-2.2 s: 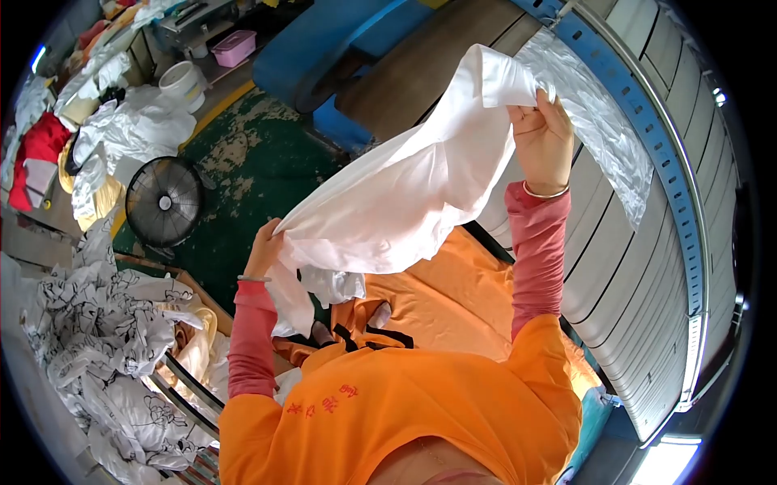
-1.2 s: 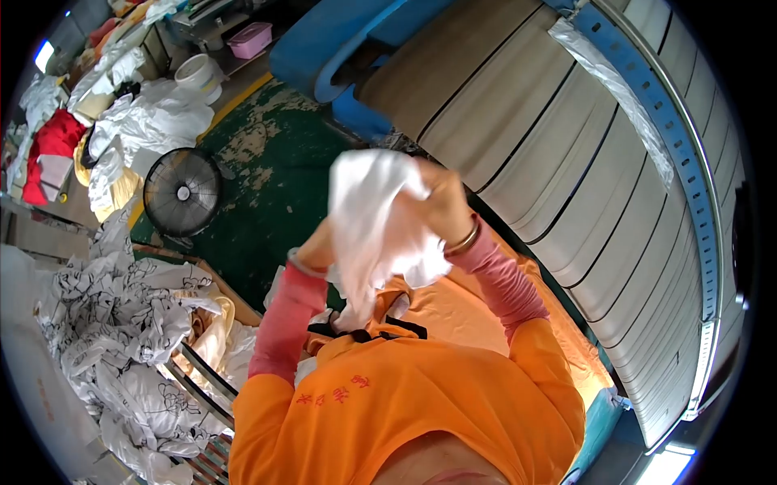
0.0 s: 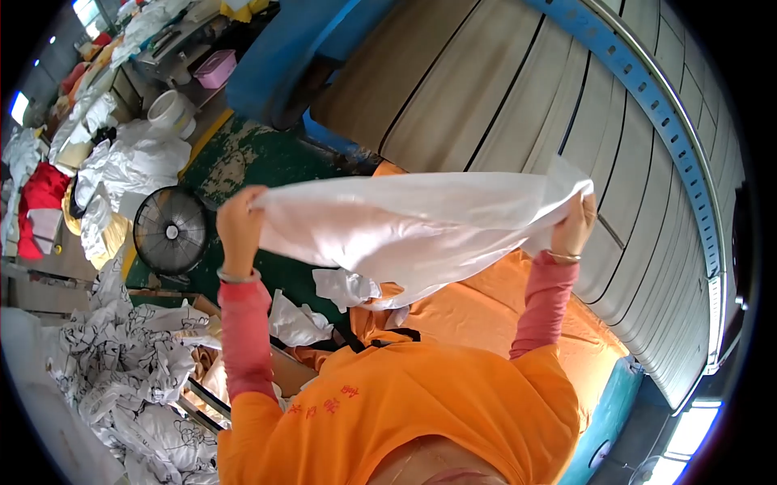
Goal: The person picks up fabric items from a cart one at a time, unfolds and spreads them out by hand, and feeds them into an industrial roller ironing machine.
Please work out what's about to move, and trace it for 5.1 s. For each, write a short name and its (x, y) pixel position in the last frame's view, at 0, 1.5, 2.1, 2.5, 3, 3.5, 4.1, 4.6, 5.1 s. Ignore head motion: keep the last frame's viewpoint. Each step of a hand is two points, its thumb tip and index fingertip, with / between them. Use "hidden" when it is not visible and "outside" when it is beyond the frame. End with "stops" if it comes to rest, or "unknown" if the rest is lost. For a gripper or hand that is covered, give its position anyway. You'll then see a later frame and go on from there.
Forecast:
white pillowcase: (413, 228) (538, 147) (526, 156) (526, 156) (529, 163) (552, 98) stops
white pillowcase: hidden hidden hidden hidden hidden hidden outside outside (222, 466)
left hand: (260, 207)/(264, 192) (446, 20)/(433, 20) (405, 164)/(404, 177) (407, 185)/(407, 187) (380, 204)/(379, 202) (224, 346)/(223, 343) outside outside (161, 457)/(146, 476)
right hand: (575, 190)/(571, 182) (646, 207)/(645, 212) (583, 284)/(573, 285) (581, 292)/(572, 291) (547, 297)/(549, 295) (455, 286)/(455, 288) (409, 277)/(410, 277) (388, 279)/(389, 278) (369, 277)/(369, 277)

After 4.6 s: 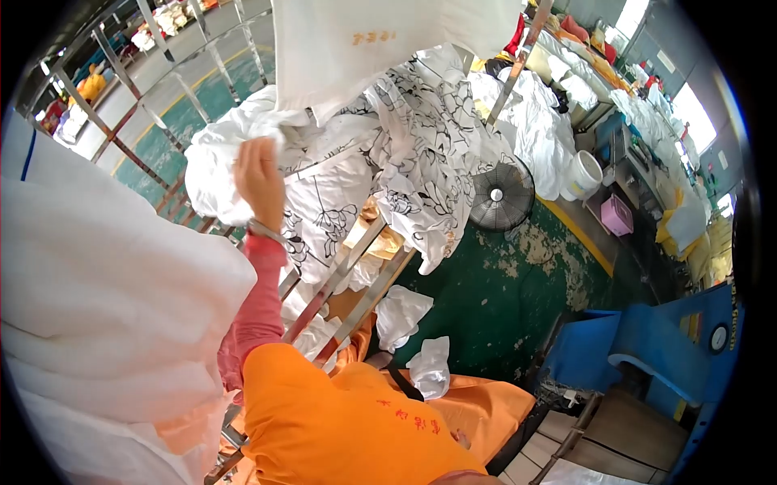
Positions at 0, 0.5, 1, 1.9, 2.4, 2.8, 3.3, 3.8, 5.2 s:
white pillowcase: (237, 133) (237, 133) (365, 184) (549, 452) (570, 445) (581, 453) (569, 444) (554, 452) outside
white pillowcase: (225, 176) (314, 260) (404, 279) stops
left hand: (267, 143)/(270, 144) (368, 206)/(350, 172) (401, 204)/(409, 192) (537, 437)/(577, 409) (590, 418)/(584, 424) (591, 438)/(608, 427) (622, 369)/(623, 368) (538, 457)/(545, 454) (590, 416)/(589, 417)
right hand: (458, 430)/(458, 430) (472, 420)/(471, 419) (482, 422)/(481, 422) (561, 439)/(559, 431) (559, 459)/(557, 454) (577, 482)/(574, 483) outside (527, 451)/(521, 447) outside

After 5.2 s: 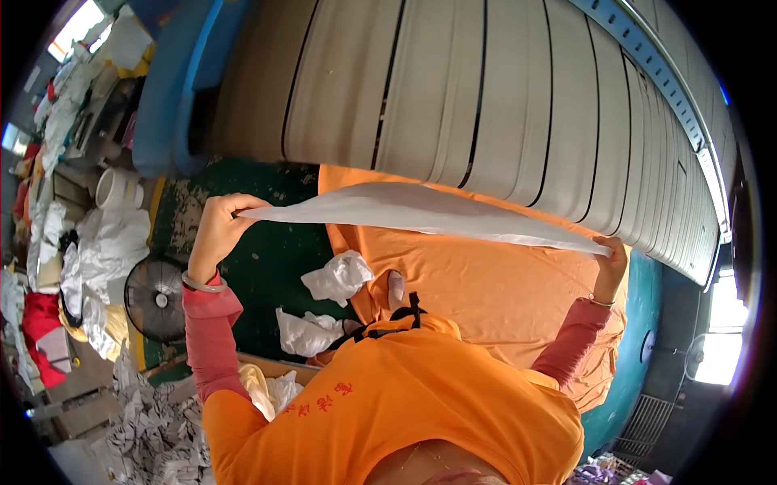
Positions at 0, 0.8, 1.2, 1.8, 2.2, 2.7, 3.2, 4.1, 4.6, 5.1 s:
white pillowcase: (419, 212) (462, 99) (462, 99) (480, 93) (482, 78) (483, 95) (472, 67) stops
white pillowcase: (258, 480) (258, 480) (258, 480) (258, 480) (258, 480) (258, 480) (258, 480) (279, 402) (339, 340) (287, 376)
left hand: (261, 210)/(265, 208) outside (290, 168)/(301, 181) (312, 159)/(321, 169) (317, 168)/(321, 167) (350, 198)/(348, 187) (253, 361)/(246, 361) (338, 346)/(332, 327) (297, 354)/(299, 337) (344, 388)/(336, 358)
right hand: (595, 248)/(600, 244) (601, 87)/(605, 90) (596, 232)/(581, 238) (576, 219)/(565, 226) (571, 218)/(561, 226) (549, 233)/(545, 229) (452, 240)/(457, 244) (344, 285)/(326, 257) (403, 208)/(390, 187) (366, 333)/(327, 314)

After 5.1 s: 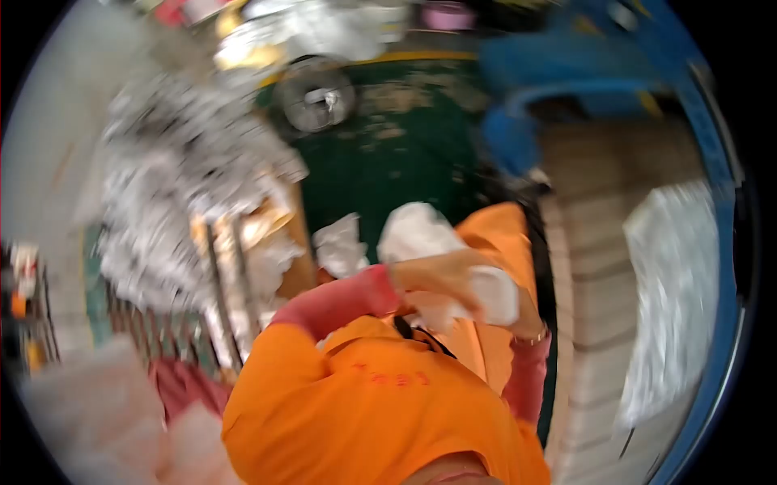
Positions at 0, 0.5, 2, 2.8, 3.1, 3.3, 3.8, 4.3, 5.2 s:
white pillowcase: (437, 261) (461, 252) (532, 257) (447, 276) (452, 283) (489, 273) (473, 248) (508, 300) (581, 308)
left hand: (480, 317)/(496, 299) (442, 213)/(447, 189) (451, 116)/(458, 115) (362, 155)/(367, 153) (442, 222)/(447, 220) (485, 336)/(481, 337) (540, 307)/(530, 286) (563, 289)/(565, 276) (584, 197)/(582, 198)
right hand: (477, 314)/(481, 275) (549, 287)/(544, 289) (586, 343)/(594, 339) (514, 378)/(517, 376) (452, 389)/(461, 387) (491, 330)/(516, 315) (491, 325)/(497, 320) (485, 305)/(498, 287) (584, 447)/(578, 447)

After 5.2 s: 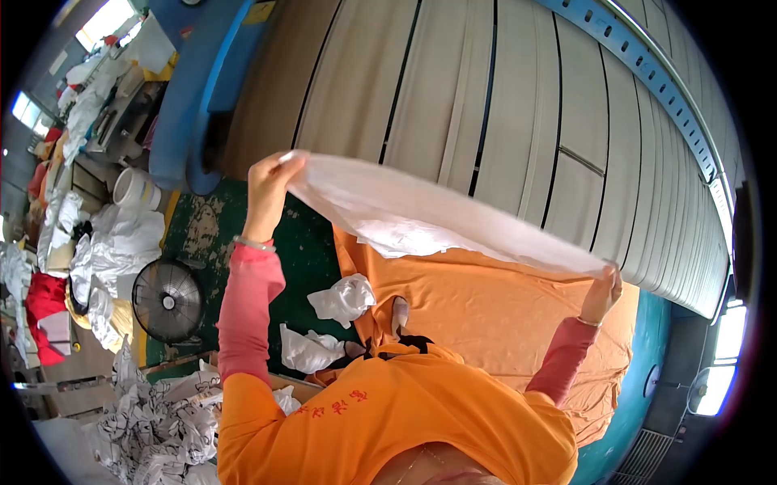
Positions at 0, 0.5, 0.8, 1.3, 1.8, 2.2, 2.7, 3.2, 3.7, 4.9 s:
white pillowcase: (437, 218) (475, 143) (479, 121) (472, 128) (478, 140) (455, 137) stops
crumpled white cloth: (310, 349) (310, 349) (310, 349) (310, 349) (310, 349) (310, 349) (310, 349) (310, 349) (310, 349) (275, 351)
left hand: (301, 159)/(305, 158) (355, 31)/(344, 32) (298, 84)/(298, 86) (332, 200)/(337, 206) (345, 212)/(349, 208) (341, 265)/(341, 267) (322, 370)/(325, 370) (318, 371)/(322, 369) (315, 353)/(310, 351) (297, 351)/(293, 348)
right hand: (610, 266)/(604, 272) (607, 121)/(610, 129) (634, 187)/(629, 188) (570, 257)/(559, 260) (573, 265)/(563, 272) (498, 280)/(500, 283) (423, 262)/(420, 261) (394, 300)/(391, 299) (398, 334)/(400, 332) (392, 318)/(393, 320)

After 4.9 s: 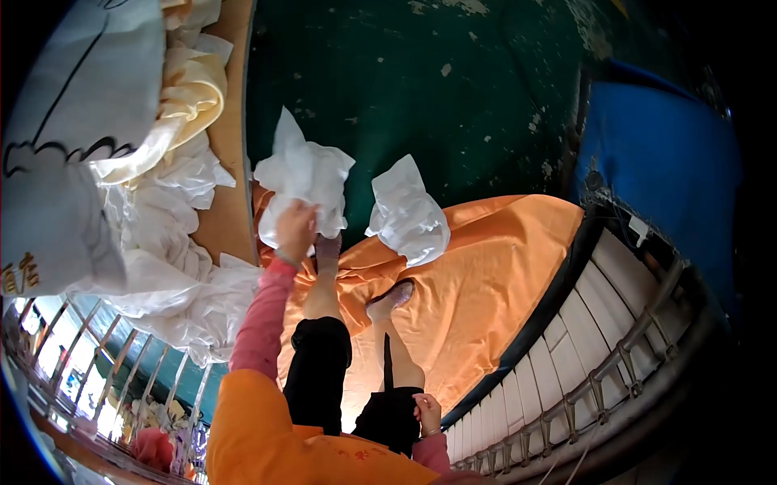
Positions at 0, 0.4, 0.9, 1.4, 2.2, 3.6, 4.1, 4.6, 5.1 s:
crumpled white cloth: (303, 179) (328, 191) (394, 267) (412, 345) (382, 370) outside outside outside (611, 475)
white cloth: (407, 213) (405, 213) (482, 313) (516, 393) outside outside outside outside outside
left hand: (313, 217)/(317, 209) (392, 213)/(385, 212) (454, 369)/(453, 358) (474, 443)/(463, 434) (475, 424)/(503, 419) unknown
right hand: (417, 398)/(414, 397) (420, 392)/(416, 393) (448, 392)/(464, 380) (515, 433)/(533, 412) outside outside outside outside outside

